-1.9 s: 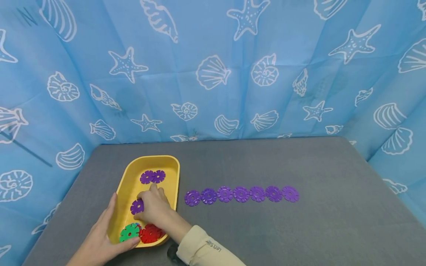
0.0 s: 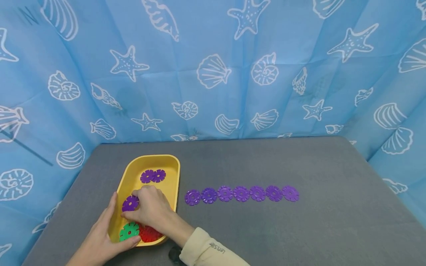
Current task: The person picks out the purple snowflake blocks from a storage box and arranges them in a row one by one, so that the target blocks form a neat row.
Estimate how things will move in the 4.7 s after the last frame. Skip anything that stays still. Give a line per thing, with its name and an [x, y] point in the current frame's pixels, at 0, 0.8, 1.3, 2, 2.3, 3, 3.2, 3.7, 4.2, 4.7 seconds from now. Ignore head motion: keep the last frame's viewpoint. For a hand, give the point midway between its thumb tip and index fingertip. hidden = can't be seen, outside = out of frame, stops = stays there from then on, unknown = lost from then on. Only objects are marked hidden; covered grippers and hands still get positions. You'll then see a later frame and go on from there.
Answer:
purple snowflake block: [131, 204] [139, 204] [154, 204] [189, 200] [215, 193] [258, 186] [276, 187] [303, 189] [307, 190] [307, 193]
right hand: [130, 211] [137, 207] [152, 207] [188, 203] [214, 195] [259, 187] [277, 187] [304, 189] [308, 191] [306, 192]

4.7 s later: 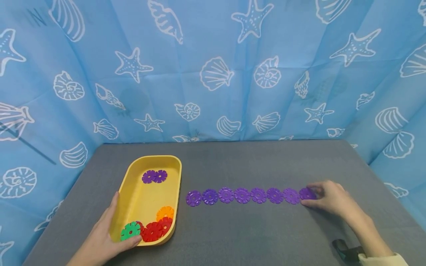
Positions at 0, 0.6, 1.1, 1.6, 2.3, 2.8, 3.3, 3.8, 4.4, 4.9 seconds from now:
purple snowflake block: [149, 177] [149, 177] [149, 177] [149, 177] [149, 177] [149, 177] [143, 188] [140, 199] [138, 208] [140, 210]
right hand: [307, 194] [271, 177] [236, 171] [191, 175] [144, 184] [152, 182] [149, 190] [143, 201] [140, 211] [141, 214]

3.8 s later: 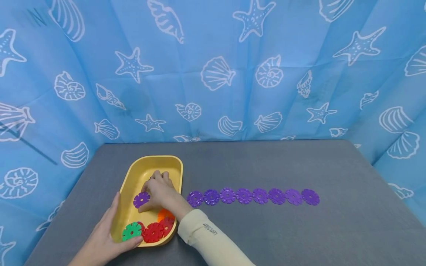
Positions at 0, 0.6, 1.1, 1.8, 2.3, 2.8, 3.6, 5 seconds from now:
purple snowflake block: [141, 199] [139, 209] [141, 211] [136, 205] [135, 199] [151, 189] [211, 181] [325, 193]
right hand: [145, 202] [141, 212] [142, 214] [137, 211] [136, 204] [152, 191] [213, 182] [327, 193]

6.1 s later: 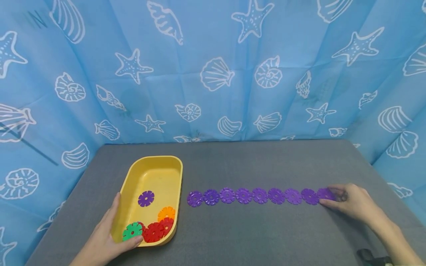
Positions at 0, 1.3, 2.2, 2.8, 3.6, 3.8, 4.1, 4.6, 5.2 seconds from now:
purple snowflake block: [146, 198] [146, 198] [146, 198] [145, 198] [141, 203] [141, 203] [142, 205] [140, 204] [134, 198]
right hand: [328, 194] [215, 172] [137, 193] [143, 200] [144, 205] [143, 206] [142, 207] [141, 208] [135, 201]

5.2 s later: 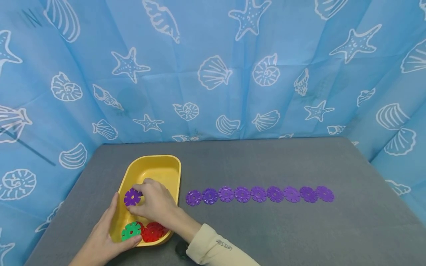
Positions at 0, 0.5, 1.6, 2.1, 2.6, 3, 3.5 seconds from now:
purple snowflake block: [132, 197] [143, 199] [227, 183] [272, 182] [325, 188] [337, 193] [338, 190]
right hand: [133, 201] [144, 201] [230, 184] [274, 182] [325, 188] [339, 192] [340, 189]

